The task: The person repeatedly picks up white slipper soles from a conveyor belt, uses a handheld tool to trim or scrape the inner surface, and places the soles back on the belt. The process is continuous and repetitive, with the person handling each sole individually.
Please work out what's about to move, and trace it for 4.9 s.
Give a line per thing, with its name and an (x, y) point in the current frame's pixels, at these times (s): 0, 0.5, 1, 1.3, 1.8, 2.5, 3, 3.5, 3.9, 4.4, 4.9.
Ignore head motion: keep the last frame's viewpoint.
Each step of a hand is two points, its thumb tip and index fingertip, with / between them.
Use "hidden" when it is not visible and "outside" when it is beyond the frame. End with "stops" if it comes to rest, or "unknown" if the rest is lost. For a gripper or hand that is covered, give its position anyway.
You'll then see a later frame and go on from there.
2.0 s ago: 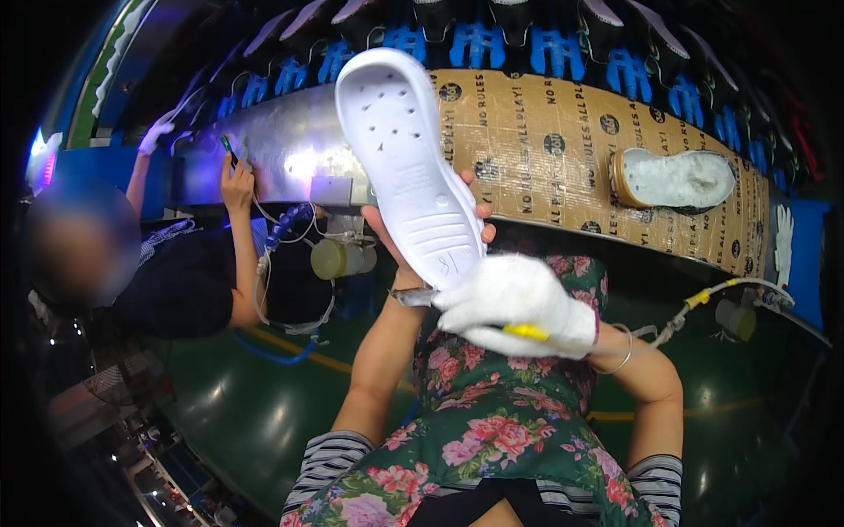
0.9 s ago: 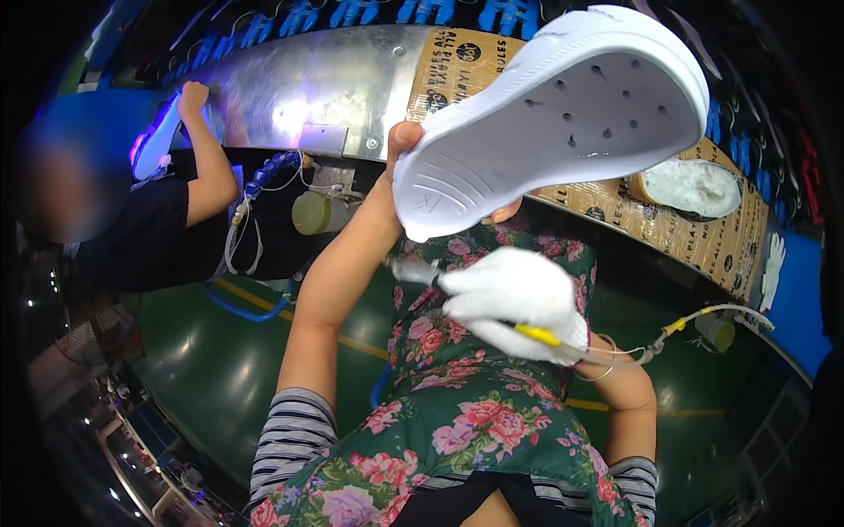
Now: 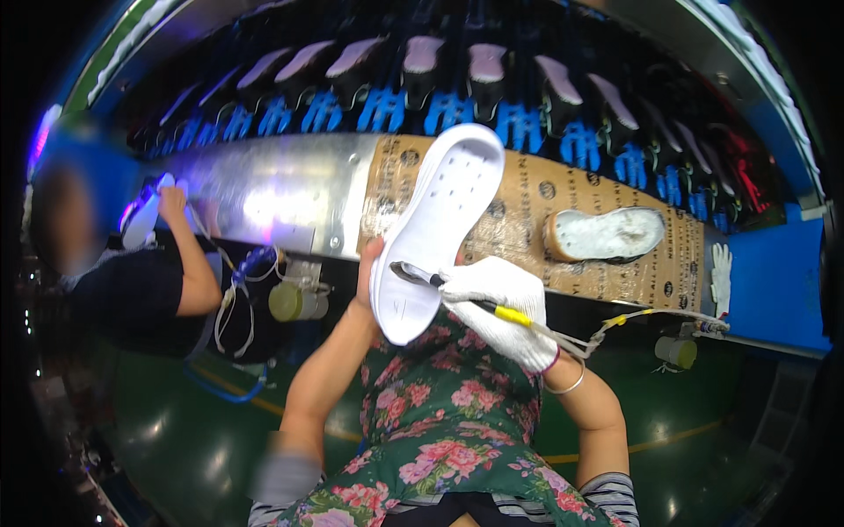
white slipper sole: (435, 231) (427, 232) outside hidden outside outside hidden hidden hidden hidden hidden
white slipper sole: hidden outside outside outside outside (410, 334) (401, 303) (398, 301) (386, 284) (344, 256) (347, 235)
yellow-handled brush tool with hose: (475, 299) (570, 301) (523, 293) (507, 286) (509, 275) (448, 288) (429, 282) (432, 283) (420, 305) (413, 354) (408, 359)
left hand: (370, 231)/(435, 225) (326, 299)/(448, 215) outside unknown
right hand: (452, 308)/(447, 296) (551, 316)/(556, 303) (510, 291)/(508, 279) (495, 289)/(492, 274) (505, 277)/(504, 265) (439, 301)/(440, 286) (420, 296)/(410, 279) (414, 303)/(399, 287) (415, 322)/(399, 307) (402, 356)/(387, 347) (401, 362)/(389, 356)

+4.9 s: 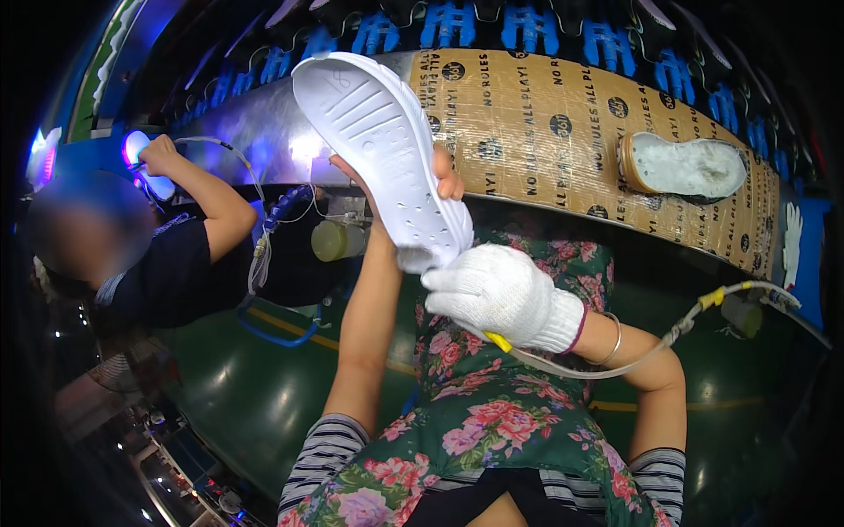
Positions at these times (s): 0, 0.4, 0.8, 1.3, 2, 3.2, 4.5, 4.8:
white slipper sole: (385, 161) (432, 157) (473, 149) (377, 170) (464, 216) (408, 157) (487, 143) (499, 172)
yellow-handled brush tool with hose: (462, 303) (463, 308) (478, 256) (520, 195) (496, 200) (467, 280) (482, 311) (479, 306)
left hand: (319, 170)/(415, 116) (350, 143)/(480, 143) (436, 120)/(495, 137) (335, 176)/(379, 132) (425, 236)/(488, 195) (376, 194)/(458, 148) (374, 149)/(515, 142) (405, 151)/(524, 149)
right hand: (455, 306)/(439, 300) (453, 316)/(437, 309) (468, 275)/(455, 270) (514, 200)/(511, 180) (482, 212)/(460, 184) (454, 278)/(440, 267) (481, 326)/(455, 312) (483, 323)/(457, 303)

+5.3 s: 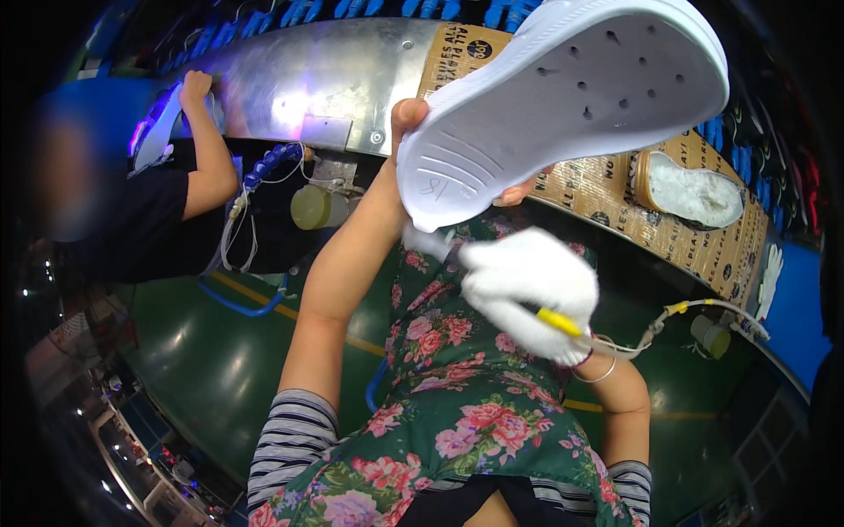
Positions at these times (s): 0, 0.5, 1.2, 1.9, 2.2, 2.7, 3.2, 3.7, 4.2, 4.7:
white slipper sole: (554, 116) (499, 119) (396, 110) (341, 99) stops
white slipper sole: hidden hidden hidden hidden hidden (399, 130) (468, 259) (479, 227) (449, 213) (415, 160)
yellow-handled brush tool with hose: (498, 283) (531, 242) (556, 187) (563, 203) (569, 203) (662, 208) (529, 232) (479, 246) (502, 230) (466, 295)
left hand: (373, 92)/(551, 126) (414, 107)/(509, 118) (332, 117)/(414, 91) (462, 13)/outside unknown
right hand: (476, 292)/(469, 280) (501, 247)/(499, 232) (526, 203)/(531, 184) (549, 203)/(550, 185) (556, 201)/(557, 183) (647, 210)/(657, 190) (508, 240)/(506, 222) (478, 250)/(459, 229) (481, 254)/(469, 234) (461, 298)/(445, 287)

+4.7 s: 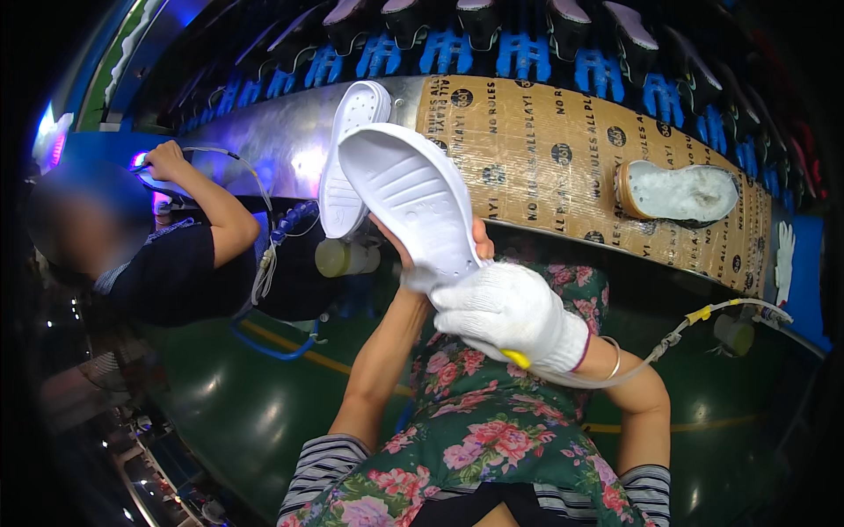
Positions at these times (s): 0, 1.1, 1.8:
white slipper sole: (415, 208) (447, 195) (504, 210)
left hand: (361, 218)/(470, 210) (362, 177)/(488, 180) (485, 170)/(514, 185)

